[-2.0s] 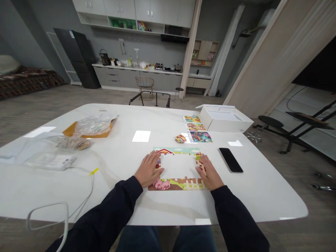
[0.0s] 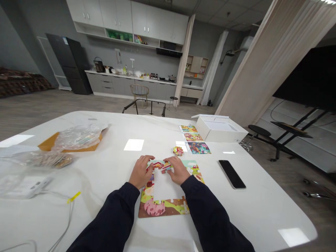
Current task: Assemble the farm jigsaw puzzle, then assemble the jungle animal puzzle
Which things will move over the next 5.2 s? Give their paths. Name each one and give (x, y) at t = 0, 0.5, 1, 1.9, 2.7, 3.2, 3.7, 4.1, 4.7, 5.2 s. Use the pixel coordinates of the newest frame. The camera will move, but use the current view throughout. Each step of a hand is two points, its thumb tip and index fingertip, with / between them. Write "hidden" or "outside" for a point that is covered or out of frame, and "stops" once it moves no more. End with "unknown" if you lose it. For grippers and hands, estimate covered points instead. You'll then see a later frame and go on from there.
red barn puzzle piece: (166, 167) (164, 166) (163, 166) (158, 171) (157, 171) (158, 171) (159, 172) (159, 172) hidden hidden
red and green barn-edge puzzle piece: (178, 150) (178, 150) (178, 150) (178, 150) (178, 150) (179, 150) (180, 151) (176, 153) (169, 170) (168, 171)
left hand: (152, 164)/(155, 160) (160, 167)/(159, 162) (163, 171)/(161, 161) (157, 176)/(160, 168) (156, 174)/(158, 169) (158, 169)/(159, 167) (157, 166)/(157, 165) (160, 166)/(159, 161) (166, 170)/(166, 161) (166, 174)/(167, 165)
right hand: (170, 170)/(164, 162) (164, 172)/(163, 160) (163, 168)/(169, 166) (163, 174)/(162, 167) (162, 174)/(160, 167) (179, 155)/(178, 148) (181, 154)/(181, 149) (176, 158)/(180, 149) (169, 168)/(171, 165) (174, 166)/(175, 162)

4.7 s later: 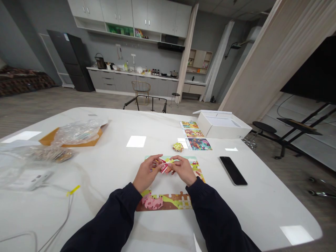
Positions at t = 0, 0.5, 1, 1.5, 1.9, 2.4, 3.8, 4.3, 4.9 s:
yellow-green meadow puzzle piece: (178, 146) (178, 146) (178, 146) (178, 146) (178, 146) (178, 146) (167, 161) (166, 162) (203, 154)
left hand: (164, 166)/(164, 157) (164, 170)/(165, 161) (166, 171)/(169, 167) (164, 171)/(169, 167) (165, 171)/(169, 169) (164, 170)/(168, 168) (164, 162)/(163, 160) (163, 161)/(164, 158) (161, 160)/(162, 157)
right hand: (167, 164)/(170, 161) (173, 162)/(174, 158) (171, 168)/(170, 163) (170, 164)/(168, 161) (171, 165)/(169, 161) (179, 153)/(179, 147) (169, 163)/(170, 158) (170, 162)/(172, 161) (204, 152)/(207, 153)

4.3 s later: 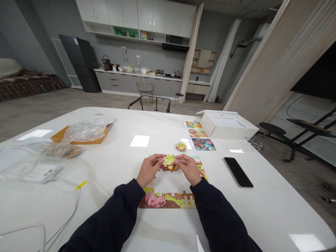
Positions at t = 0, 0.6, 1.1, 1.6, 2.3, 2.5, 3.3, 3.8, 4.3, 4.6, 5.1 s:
yellow-green meadow puzzle piece: (169, 160) (206, 154) (190, 166) (188, 167) (180, 166) stops
yellow-green meadow puzzle piece: (181, 146) (181, 146) (181, 146) (181, 146) (181, 146) (181, 146) (181, 146) (180, 145) (195, 154) (191, 165) (189, 166)
left hand: (166, 160)/(167, 157) (164, 158)/(165, 156) (167, 162)/(168, 160) (167, 163)/(169, 161) (169, 164)/(171, 164) (169, 164)/(171, 164) (167, 163)/(169, 163) (162, 160)/(165, 160) (163, 161)/(166, 162) stops
right hand: (173, 161)/(175, 160) (207, 152)/(211, 153) (191, 165)/(197, 166) (190, 165)/(194, 166) (184, 165)/(186, 166) (182, 166)/(182, 164) (190, 158)/(189, 151) (180, 149)/(182, 144) (195, 159)/(196, 150) (190, 169)/(190, 161) (189, 171)/(189, 165)

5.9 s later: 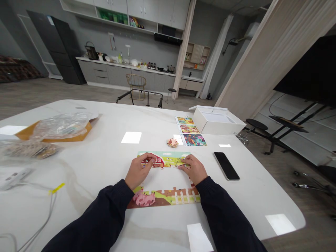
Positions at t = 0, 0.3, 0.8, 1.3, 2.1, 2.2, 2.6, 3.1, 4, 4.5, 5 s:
yellow-green meadow puzzle piece: (180, 162) (180, 162) (181, 162) (183, 161) (173, 164) (173, 164) (179, 159) (184, 162) (179, 162) stops
left hand: (154, 159)/(156, 160) (154, 159)/(156, 159) (154, 159)/(156, 160) (154, 159)/(156, 160) (168, 169)/(171, 162) (171, 169)/(173, 164) (175, 165)/(178, 161) (179, 166)/(184, 165) (141, 157)/(143, 157) stops
right hand: (179, 166)/(180, 161) (179, 165)/(180, 160) (182, 166)/(182, 158) (187, 165)/(184, 162) (178, 168)/(177, 167) (178, 168)/(178, 168) (186, 161)/(187, 155) (190, 165)/(184, 160) (184, 158)/(182, 149) (172, 146)/(171, 140) (169, 146)/(171, 137)

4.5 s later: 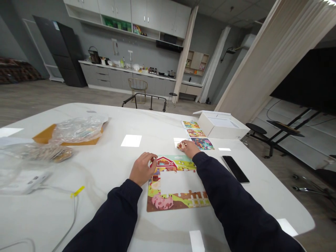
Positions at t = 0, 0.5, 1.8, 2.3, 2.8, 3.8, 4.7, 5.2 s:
cream and brown cow puzzle piece: (181, 145) (184, 143) (166, 161) (195, 174) (195, 174) (192, 170) (196, 180) (197, 180)
left hand: (155, 159)/(158, 159) (157, 160)/(159, 159) (163, 167)/(167, 162) (198, 179)/(199, 178) (197, 180)/(198, 180) (194, 173)/(198, 163) (202, 191)/(204, 189) (204, 192)/(204, 190)
right hand: (182, 149)/(181, 143) (181, 150)/(183, 141) (213, 154)/(211, 152) (200, 166)/(199, 163) stops

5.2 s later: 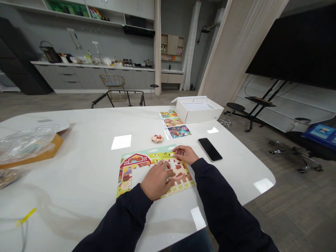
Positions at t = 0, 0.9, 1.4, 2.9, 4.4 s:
cream and reddish-brown puzzle piece: (157, 138) (157, 138) (157, 138) (154, 156) (155, 164)
left hand: (175, 179)/(175, 178) (123, 164)/(125, 163) (123, 163)/(125, 161) (150, 162)/(147, 154) (152, 165)/(147, 147)
right hand: (174, 155)/(173, 152) (173, 153)/(174, 149) (158, 141)/(157, 136) (161, 159)/(158, 149) (155, 161)/(157, 160)

